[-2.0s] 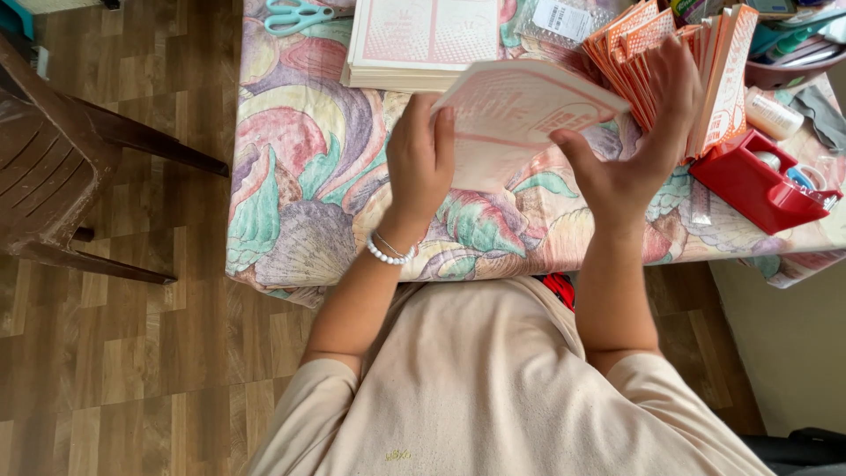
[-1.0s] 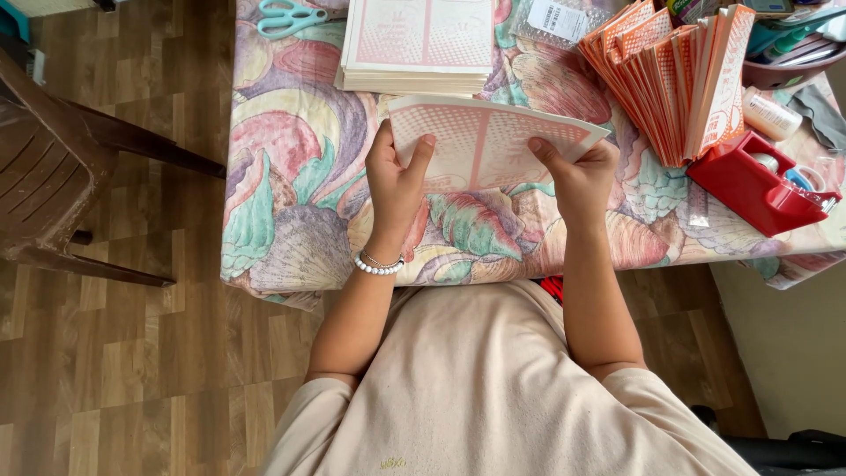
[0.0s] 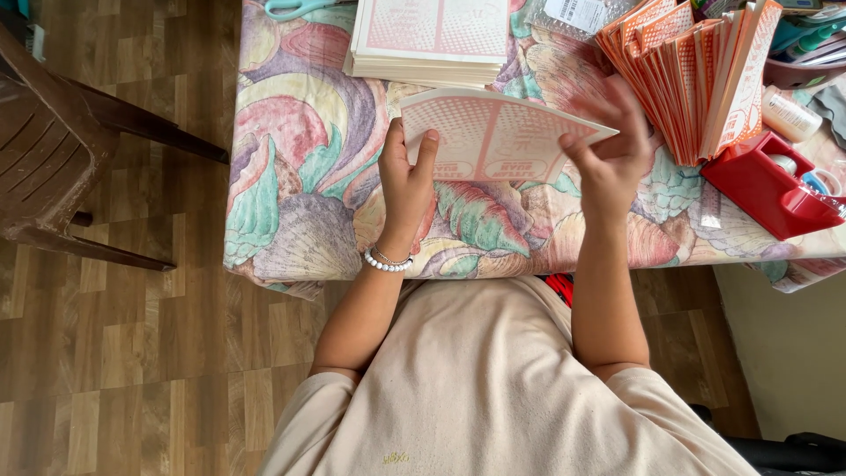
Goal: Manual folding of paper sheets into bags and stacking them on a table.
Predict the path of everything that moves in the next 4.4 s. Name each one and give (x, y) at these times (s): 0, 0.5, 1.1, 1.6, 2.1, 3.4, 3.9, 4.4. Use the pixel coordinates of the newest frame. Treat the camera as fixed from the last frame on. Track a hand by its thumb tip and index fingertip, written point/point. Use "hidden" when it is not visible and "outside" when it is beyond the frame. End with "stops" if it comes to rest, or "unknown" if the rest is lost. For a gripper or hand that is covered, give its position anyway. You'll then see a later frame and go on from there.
orange and white printed paper sheet: (492, 135) (492, 138) (490, 140) (511, 193) stops
left hand: (432, 131)/(427, 119) (432, 134)/(433, 125) (422, 133)/(419, 158) (440, 148)/(446, 142) (436, 149)/(446, 143) (446, 147)/(444, 154) (446, 143)/(432, 158) (408, 136)/(413, 146)
right hand: (560, 134)/(611, 80) (491, 95)/(494, 75) (486, 96)/(492, 96) (502, 130)/(501, 124) (489, 142)/(486, 134) (487, 139)/(486, 140) (496, 146)/(464, 137) (493, 150)/(465, 142)

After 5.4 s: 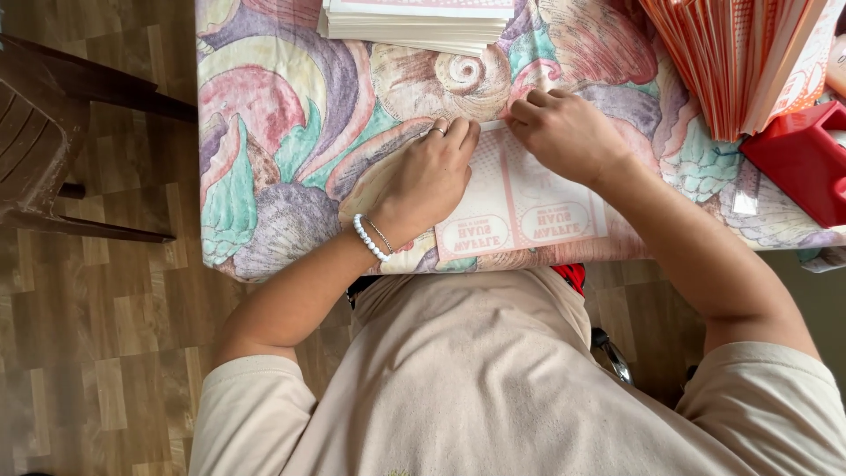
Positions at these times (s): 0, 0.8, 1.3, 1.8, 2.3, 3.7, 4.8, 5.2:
left hand: (460, 161)/(474, 124) (467, 155)/(477, 134) (473, 157)/(499, 119) (484, 147)/(486, 142) (489, 147)/(513, 113) (498, 137)/(528, 112) (496, 134)/(534, 111) (535, 131)/(530, 103)
right hand: (522, 122)/(530, 132) (553, 118)/(534, 114) (552, 121)/(544, 121) (543, 125)/(517, 113) (571, 115)/(563, 109) (578, 110)/(580, 114) (629, 108)/(590, 114) (668, 120)/(650, 80)

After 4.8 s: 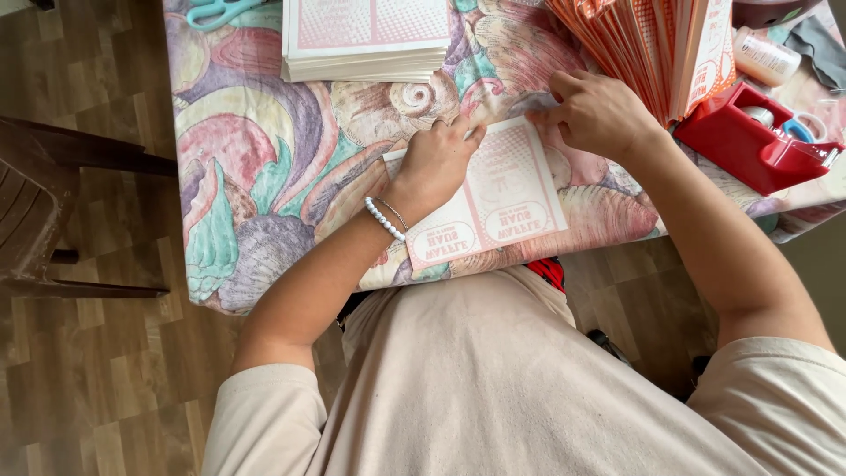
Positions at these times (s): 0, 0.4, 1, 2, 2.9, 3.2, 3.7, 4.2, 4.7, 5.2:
orange and white printed paper sheet: (471, 190) (474, 195) (506, 115) (475, 205) (430, 220) (424, 224) (420, 237) (419, 242) (420, 260) (429, 265)
left hand: (452, 151)/(483, 127) (488, 144)/(480, 121) (443, 86)/(441, 78) (375, 188)/(394, 214) (356, 176)/(361, 162) (358, 172)/(366, 171) (362, 177)/(368, 183) (368, 194)/(371, 189) (376, 207)/(378, 199) (379, 208)/(386, 210)
right hand: (566, 114)/(534, 123) (597, 119)/(573, 87) (625, 131)/(606, 30) (507, 179)/(550, 112) (367, 164)/(367, 158) (364, 167)/(365, 161) (362, 178)/(374, 182) (405, 178)/(390, 173) (401, 204)/(390, 196) (403, 202)/(400, 206)

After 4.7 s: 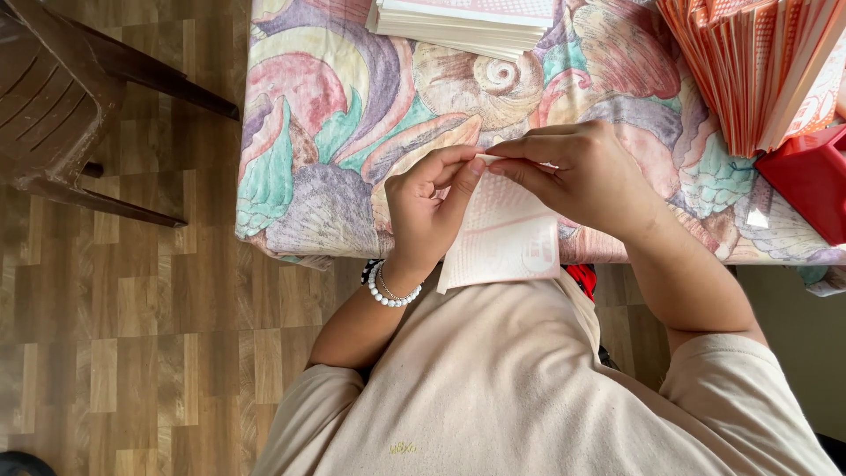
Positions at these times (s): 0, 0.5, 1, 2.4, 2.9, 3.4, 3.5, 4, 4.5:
orange and white printed paper sheet: (506, 225) (515, 231) (516, 217) (539, 214) (544, 208) (545, 197) (545, 202) (549, 210) (557, 229)
left hand: (474, 161)/(478, 153) (480, 162)/(485, 166) (479, 156)/(486, 159) (491, 190)/(489, 178) (496, 196)/(495, 191) (523, 192)/(528, 176) (527, 195)/(530, 174) (495, 207)/(499, 194) (464, 193)/(465, 187)
right hand: (499, 164)/(490, 154) (501, 162)/(497, 166) (529, 173)/(524, 159) (582, 178)/(583, 163) (585, 180)/(590, 170) (553, 196)/(566, 145) (540, 187)/(540, 174) (615, 164)/(621, 167) (787, 169)/(779, 176)

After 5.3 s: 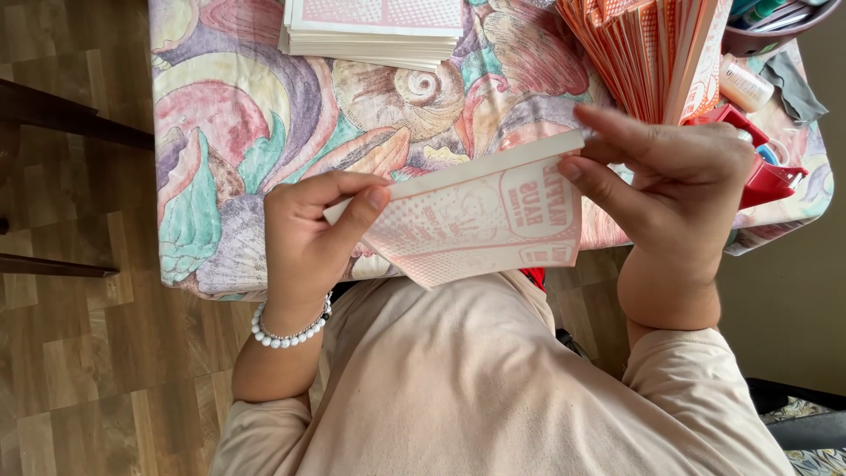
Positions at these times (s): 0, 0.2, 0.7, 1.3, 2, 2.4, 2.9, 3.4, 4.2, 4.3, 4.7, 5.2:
orange and white printed paper sheet: (478, 222) (473, 219) (469, 176) (470, 180) (469, 181) (469, 181) (470, 182) (467, 180) (491, 160) (494, 161) (497, 172) (494, 229)
left hand: (384, 189)/(389, 187) (399, 157)/(405, 156) (392, 155)/(391, 140) (402, 129)/(405, 113) (412, 133)/(420, 129) (406, 130)/(430, 112) (413, 131)/(434, 115) (400, 125)/(428, 119) (396, 176)/(402, 153) (406, 178)/(407, 159) (414, 181)/(411, 172) (401, 183)/(404, 177)
right hand: (564, 158)/(591, 111) (535, 110)/(543, 107) (531, 78)/(538, 66) (497, 88)/(489, 79) (484, 105)/(464, 100) (472, 110)/(467, 105) (458, 114)/(476, 104) (555, 100)/(526, 83) (518, 155)/(535, 138) (522, 155)/(540, 139) (536, 167)/(561, 118) (560, 193)/(555, 192)

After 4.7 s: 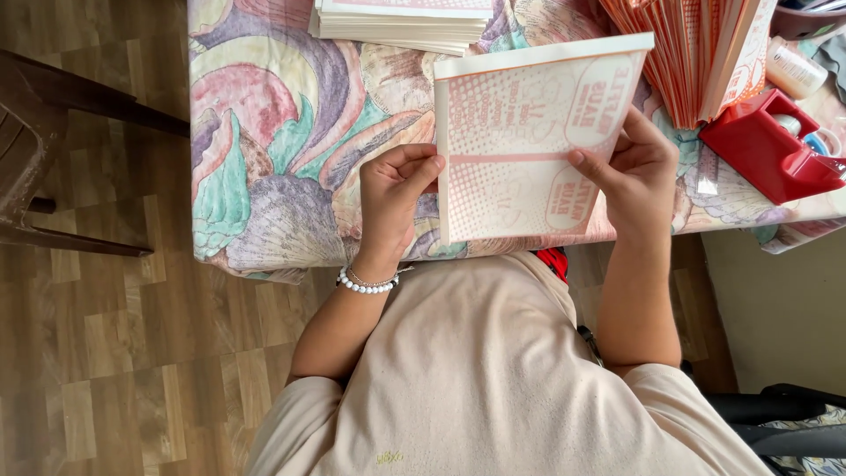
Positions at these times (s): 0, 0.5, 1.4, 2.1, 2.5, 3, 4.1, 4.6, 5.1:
orange and white printed paper sheet: (526, 152) (521, 210) (512, 193) (517, 212) (504, 218) (480, 143) stops
left hand: (442, 160)/(439, 151) (429, 160)/(432, 154) (469, 176)/(462, 111) (468, 190)/(479, 177) (463, 190)/(441, 135) (431, 134)/(436, 121) (438, 184)/(435, 148) (436, 188)/(430, 138) (436, 187)/(430, 135)
right hand: (567, 147)/(595, 96) (590, 175)/(586, 173) (526, 183)/(553, 95) (566, 186)/(581, 154) (577, 181)/(582, 160) (446, 177)/(470, 146) (466, 180)/(455, 184) (473, 181)/(450, 185) (442, 142)/(430, 121)

